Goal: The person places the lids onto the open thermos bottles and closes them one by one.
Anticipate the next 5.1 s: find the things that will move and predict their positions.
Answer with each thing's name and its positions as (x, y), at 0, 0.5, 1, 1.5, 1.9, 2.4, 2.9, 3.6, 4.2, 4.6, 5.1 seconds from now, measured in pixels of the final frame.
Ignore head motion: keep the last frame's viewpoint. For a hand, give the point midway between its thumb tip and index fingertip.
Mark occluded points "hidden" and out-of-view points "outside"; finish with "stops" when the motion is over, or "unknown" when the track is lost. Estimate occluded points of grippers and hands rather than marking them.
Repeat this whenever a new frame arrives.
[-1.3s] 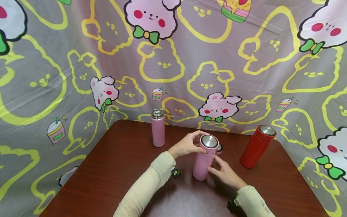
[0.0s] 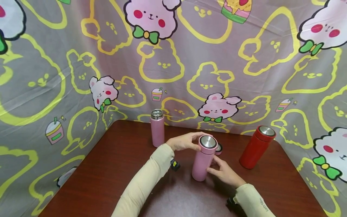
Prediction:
wide pink thermos bottle: (202, 164) (201, 164) (201, 164) (207, 166) (221, 167) (234, 164) (241, 164) (250, 166) stops
wide pink lid with steel top: (208, 143) (207, 144) (207, 144) (213, 146) (229, 147) (244, 145) (252, 144) (262, 146) stops
left hand: (207, 143) (206, 142) (203, 142) (195, 148) (185, 152) (174, 152) (171, 151) (171, 151) (171, 153) (158, 142) (153, 125)
right hand: (205, 162) (203, 160) (201, 162) (206, 164) (221, 165) (235, 163) (242, 162) (250, 165) (253, 166) (251, 192) (213, 169)

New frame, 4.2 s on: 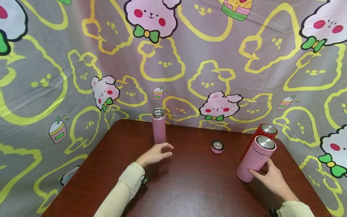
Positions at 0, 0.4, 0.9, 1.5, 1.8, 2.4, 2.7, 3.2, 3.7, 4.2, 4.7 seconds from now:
slim pink thermos bottle: (159, 128) (159, 128) (159, 128) (159, 128) (159, 128) (159, 129) (163, 132) (173, 144) (182, 153) (187, 156) (189, 157)
small pink lid with steel top: (217, 147) (217, 147) (217, 147) (217, 147) (214, 144) (213, 145) (209, 147) (206, 149) (207, 145) (210, 139) (209, 137)
left hand: (173, 152) (159, 141) (154, 124) (158, 122) (159, 123) (159, 124) (163, 129) (175, 140) (184, 149) (190, 152) (192, 153)
right hand: (255, 164) (253, 190) (215, 167) (214, 144) (215, 142) (215, 144) (210, 145) (206, 148) (206, 144) (210, 138) (208, 135)

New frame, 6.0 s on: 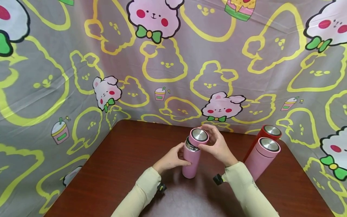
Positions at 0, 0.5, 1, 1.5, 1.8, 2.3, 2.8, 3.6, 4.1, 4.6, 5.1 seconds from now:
right hand: (200, 135) (197, 135) (195, 136) (195, 138) stops

